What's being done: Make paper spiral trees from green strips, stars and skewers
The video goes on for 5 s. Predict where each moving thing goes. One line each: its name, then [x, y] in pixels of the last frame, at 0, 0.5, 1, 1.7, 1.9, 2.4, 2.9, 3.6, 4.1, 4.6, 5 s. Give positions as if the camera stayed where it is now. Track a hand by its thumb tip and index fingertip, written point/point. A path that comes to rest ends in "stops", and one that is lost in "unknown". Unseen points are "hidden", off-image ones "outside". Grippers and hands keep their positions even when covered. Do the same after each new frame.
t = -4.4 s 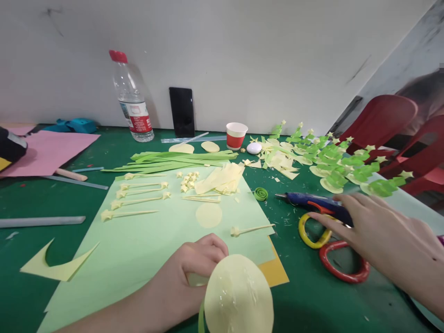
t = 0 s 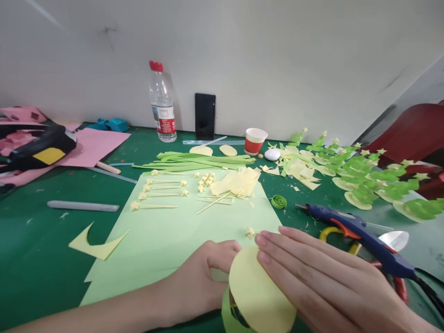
paper spiral tree with star and round base: [255, 294] [285, 257] [255, 255] [257, 278] [262, 295] [259, 281] [244, 256] [264, 274] [277, 305] [264, 328] [265, 323]
left hand: [268, 303]/[261, 313] [246, 236]/[262, 254] [262, 257]/[244, 292] [260, 246]/[252, 282] [262, 257]/[246, 288] [262, 254]/[249, 297] [258, 240]/[250, 278] [267, 263]/[264, 293] [260, 268]/[266, 303] unknown
right hand: [294, 282]/[252, 264] [275, 248]/[270, 270] [263, 271]/[261, 293] [267, 302]/[276, 320] [267, 305]/[277, 332] [258, 286]/[270, 314] [258, 269]/[261, 295] [264, 275]/[279, 284] [262, 285]/[276, 287] [257, 287]/[278, 299] [256, 277]/[274, 284]

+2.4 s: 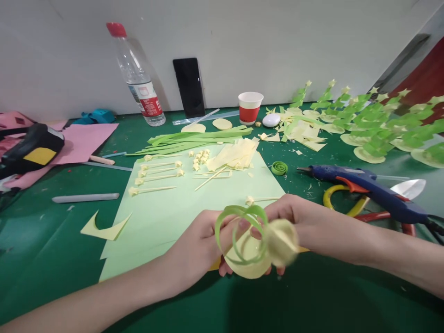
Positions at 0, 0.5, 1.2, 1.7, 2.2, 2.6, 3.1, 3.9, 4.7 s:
paper spiral tree with star and round base: [251, 242] [235, 221] [257, 236] [270, 261] [257, 282] [259, 277] [264, 255] [247, 245] [262, 252]
left hand: [253, 218]/[244, 257] [248, 204]/[245, 241] [258, 225]/[259, 252] [253, 231]/[261, 260] unknown
right hand: [247, 247]/[263, 269] [247, 232]/[254, 254] [254, 237]/[272, 243] [253, 245]/[270, 246] [248, 248]/[273, 256] [247, 239]/[268, 243] [247, 229]/[266, 232] [282, 242]/[267, 234] [278, 262]/[260, 250]

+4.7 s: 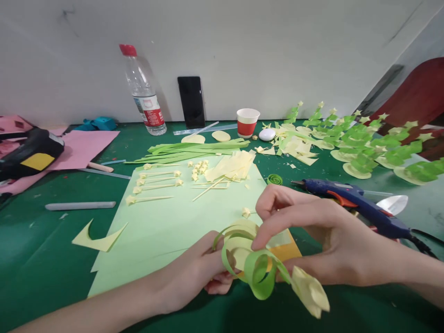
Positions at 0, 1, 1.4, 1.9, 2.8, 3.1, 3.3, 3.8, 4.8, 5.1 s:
paper spiral tree with star and round base: [258, 265] [257, 202] [255, 218] [264, 209] [360, 125] [356, 123] [354, 125] [345, 131] [340, 133] [338, 137]
left hand: [251, 262]/[219, 266] [229, 229]/[225, 228] [239, 242]/[248, 241] [232, 238]/[248, 238] [237, 230]/[227, 249] [238, 235]/[227, 252] stops
right hand: [273, 274]/[256, 262] [267, 203]/[274, 205] [259, 209]/[270, 221] [271, 209]/[286, 208] [360, 114]/[361, 121] [361, 110]/[356, 110] [359, 113]/[353, 116] [349, 117]/[350, 119] [350, 118]/[350, 114] [331, 137]/[319, 141]

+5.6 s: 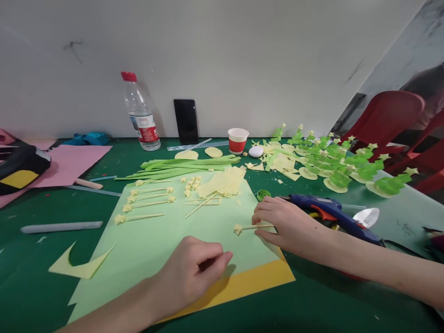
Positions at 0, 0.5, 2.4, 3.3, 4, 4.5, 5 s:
coiled green paper strip: [263, 194] hidden [247, 240] [241, 246] [250, 261] [250, 258] [239, 247]
skewer with yellow paper star: [251, 228] [269, 240] stops
left hand: [227, 252]/[204, 276] [222, 251]/[203, 271] [253, 235]/[258, 233] [258, 234]/[265, 237] [263, 248]/[267, 242] [258, 254]/[261, 247] [246, 245]/[248, 238]
right hand: [257, 228]/[255, 229] [241, 217]/[239, 214] [334, 225]/[342, 226] [298, 206]/[299, 213] [270, 243]/[267, 257] [266, 253]/[264, 247] [279, 239]/[275, 231]

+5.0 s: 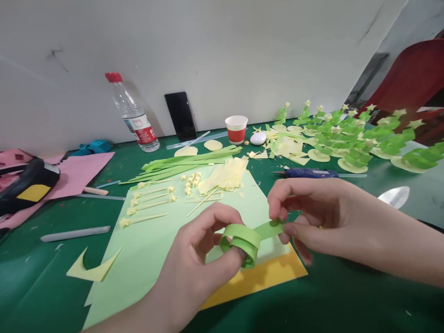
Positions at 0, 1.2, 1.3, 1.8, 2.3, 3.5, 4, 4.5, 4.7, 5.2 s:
coiled green paper strip: [244, 242] [258, 266] [260, 272] [255, 259] [258, 266] [407, 66] [299, 222] [258, 253] [258, 259] [268, 240]
left hand: [244, 245]/[245, 238] [253, 262]/[262, 261] [257, 266]/[266, 267] [234, 262]/[262, 261] [253, 267]/[251, 302] [268, 285]/[249, 324] [234, 209]/[242, 207] [257, 230]/[262, 222] [253, 224]/[259, 221] [230, 203]/[259, 212]
right hand: [282, 237]/[275, 229] [259, 253]/[264, 263] [259, 274]/[274, 285] [278, 239]/[282, 263] [286, 210]/[297, 228] [406, 68]/[382, 95] [291, 191]/[297, 208] [265, 204]/[256, 227] [271, 207]/[258, 221] [273, 229]/[284, 236]

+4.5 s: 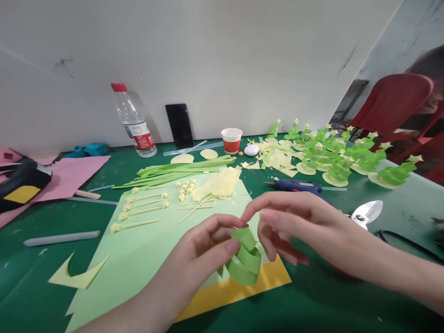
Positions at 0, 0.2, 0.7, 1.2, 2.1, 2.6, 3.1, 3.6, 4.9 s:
coiled green paper strip: [243, 257] [242, 262] [250, 244] [256, 217] [237, 253] [269, 188] [307, 149] [263, 238] hidden
skewer with yellow paper star: [220, 250] [220, 250] [220, 250] [220, 250] [220, 250] [220, 250] [220, 250] [239, 245] [227, 232]
left hand: [243, 236]/[249, 229] [239, 230]/[245, 228] [220, 210]/[246, 220] [222, 221]/[225, 227] [226, 237]/[234, 236] [215, 227]/[223, 233] [235, 255]/[236, 254] [227, 241]/[230, 248] [211, 227]/[215, 239]
right hand: [250, 212]/[241, 232] [254, 215]/[243, 227] [254, 235]/[264, 240] [262, 210]/[270, 219] [252, 225]/[261, 238] [323, 134]/[323, 131] [323, 130]/[329, 136] [273, 234]/[283, 246] unknown

